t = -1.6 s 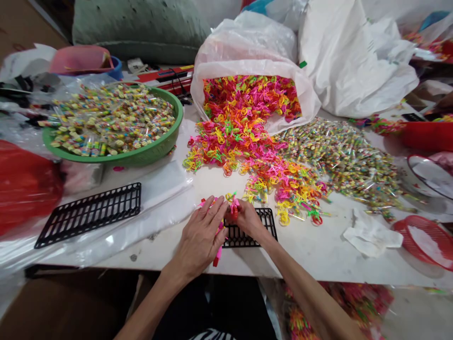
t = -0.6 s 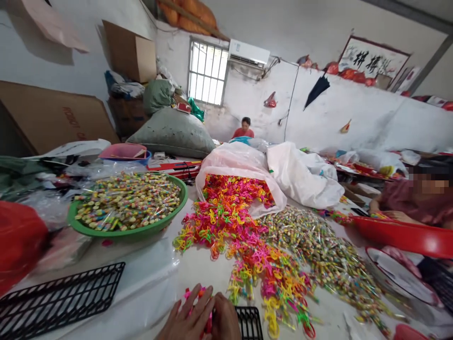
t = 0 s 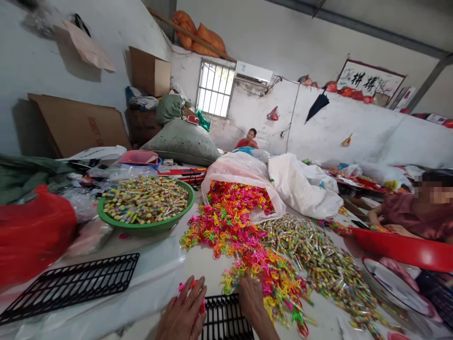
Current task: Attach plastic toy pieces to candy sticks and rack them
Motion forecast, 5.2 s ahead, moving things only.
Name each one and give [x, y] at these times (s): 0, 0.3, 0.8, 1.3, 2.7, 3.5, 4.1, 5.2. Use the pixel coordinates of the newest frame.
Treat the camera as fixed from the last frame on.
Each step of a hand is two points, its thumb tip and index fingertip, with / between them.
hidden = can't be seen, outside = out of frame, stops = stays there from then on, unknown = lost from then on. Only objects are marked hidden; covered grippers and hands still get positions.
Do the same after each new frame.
yellow-green toy on candy stick: hidden [237, 269] [227, 307] [215, 334] outside stops
left hand: [200, 312]/[209, 288] [201, 315]/[209, 291] [204, 316]/[209, 291] [204, 315]/[209, 290] [213, 319]/[220, 296] [215, 317]/[220, 291] [215, 317]/[220, 292] [218, 313]/[224, 291]

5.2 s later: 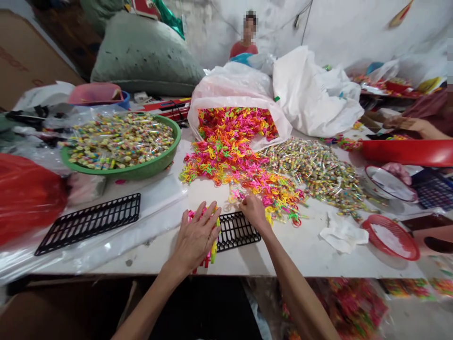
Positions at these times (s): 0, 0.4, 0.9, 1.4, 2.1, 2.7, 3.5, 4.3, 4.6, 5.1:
pink and yellow toy on candy stick: [237, 196] [230, 237] [220, 245] hidden hidden hidden hidden hidden hidden hidden
orange-yellow toy on candy stick: hidden hidden hidden [232, 180] [223, 216] hidden hidden hidden hidden hidden
yellow toy on candy stick: hidden hidden hidden hidden [270, 213] [271, 215] [233, 238] [224, 250] stops
pink and orange toy on candy stick: hidden hidden hidden hidden hidden hidden hidden [271, 208] [263, 209] [235, 211]
left hand: [219, 225]/[223, 209] [218, 226]/[223, 209] [225, 229]/[225, 208] [224, 232]/[229, 214] [224, 232]/[227, 208] [226, 232]/[231, 212] [227, 231]/[232, 212] [227, 234]/[235, 217] [229, 224]/[233, 207] [227, 224]/[232, 205]
right hand: [242, 203]/[242, 207] [223, 244]/[224, 243] [223, 247]/[218, 243] [234, 187]/[233, 186] [223, 218]/[222, 220] [282, 220]/[277, 214] [228, 241]/[226, 243] [281, 206]/[278, 205] [268, 213]/[265, 210] [234, 216]/[236, 214]

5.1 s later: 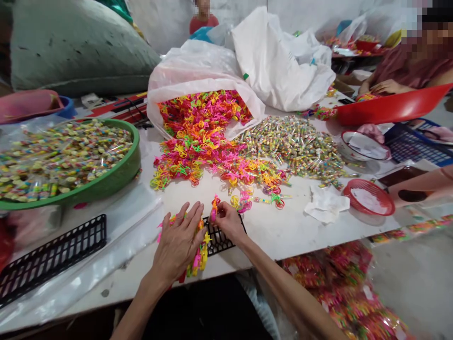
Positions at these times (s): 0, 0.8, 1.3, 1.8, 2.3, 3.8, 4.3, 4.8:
yellow toy on candy stick: [236, 202] [233, 203] [231, 229] [208, 253] hidden hidden hidden hidden
pink bicycle toy on candy stick: hidden hidden [245, 200] [245, 200] [245, 200] [264, 236] [259, 237] [257, 238]
left hand: [203, 229]/[205, 207] [208, 234]/[209, 210] [206, 233]/[209, 210] [209, 237]/[209, 210] [237, 233]/[238, 211] [267, 233]/[260, 222] [265, 233]/[258, 223] [263, 234]/[256, 224]
right hand: [213, 217]/[215, 213] [247, 207]/[245, 209] [216, 241]/[220, 238] [214, 249]/[207, 245] [263, 204]/[260, 203] [276, 222]/[275, 230] [275, 227]/[273, 234] [271, 228]/[268, 236]

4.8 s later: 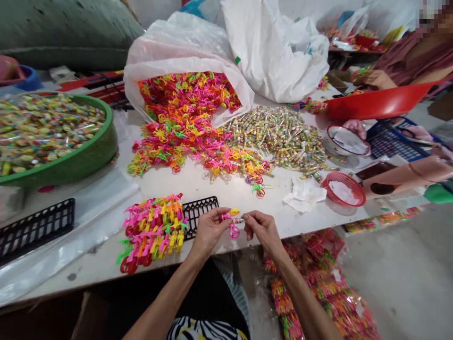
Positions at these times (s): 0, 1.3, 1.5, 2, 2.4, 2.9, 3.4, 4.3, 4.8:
pink bicycle toy on candy stick: [232, 225] [195, 203] [191, 210] hidden hidden hidden hidden hidden hidden
green and red toy on candy stick: [258, 189] [258, 189] [258, 189] [242, 197] [228, 204] [189, 228] hidden hidden hidden
yellow and red toy on candy stick: hidden hidden hidden hidden hidden hidden hidden [252, 191] [226, 208]
left hand: [236, 220]/[232, 211] [185, 224]/[184, 197] [187, 227]/[188, 198] [183, 223]/[184, 197] [181, 214]/[185, 193] [184, 215]/[184, 192] [184, 222]/[185, 197] [183, 219]/[188, 198] [183, 215]/[185, 193]
right hand: [245, 215]/[243, 223] [192, 206]/[190, 209] [190, 208]/[187, 208] [243, 190]/[238, 186] [230, 209]/[229, 209] [191, 227]/[185, 227] [254, 183]/[250, 180] [255, 202]/[261, 201] [225, 212]/[228, 209]

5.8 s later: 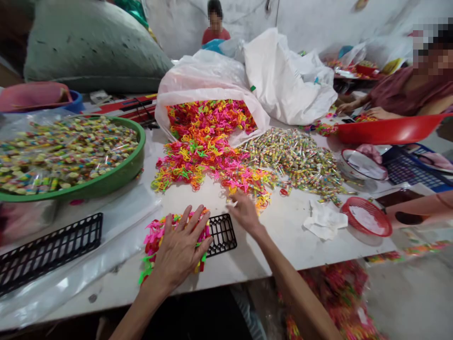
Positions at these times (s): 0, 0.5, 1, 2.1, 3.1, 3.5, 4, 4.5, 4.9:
pink and yellow toy on candy stick: hidden [242, 201] [228, 215] [213, 238] hidden hidden hidden hidden hidden
pink and red toy on candy stick: hidden hidden hidden hidden [242, 231] [234, 216] [213, 222] hidden hidden
right hand: [227, 206]/[226, 202] [241, 205]/[240, 207] [233, 234]/[231, 230] [213, 252]/[209, 249] [252, 245]/[248, 240] [238, 233]/[236, 231] [212, 222]/[210, 223] [259, 221]/[254, 220] [285, 205]/[281, 201]

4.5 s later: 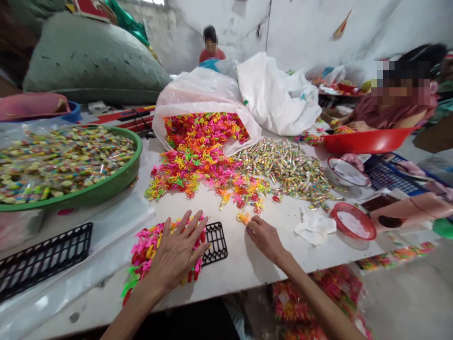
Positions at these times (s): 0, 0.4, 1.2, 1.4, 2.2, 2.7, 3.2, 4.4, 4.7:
pink toy with yellow wheel on candy stick: hidden hidden [247, 220] [247, 229] [220, 243] [199, 260] [196, 258] [202, 249] [201, 249]
left hand: [205, 245]/[209, 220] [205, 244]/[208, 220] [206, 244]/[208, 221] [205, 244]/[208, 221] [200, 247]/[211, 233] [202, 249]/[214, 229] [201, 248]/[210, 239] [195, 245]/[208, 237] [195, 246]/[209, 235]
right hand: [251, 229]/[246, 228] [275, 213]/[272, 208] [256, 233]/[256, 237] [257, 234]/[258, 237] [219, 249]/[219, 247] [203, 257]/[200, 257] [202, 257]/[201, 258] [209, 246]/[206, 232] [209, 248]/[201, 243]

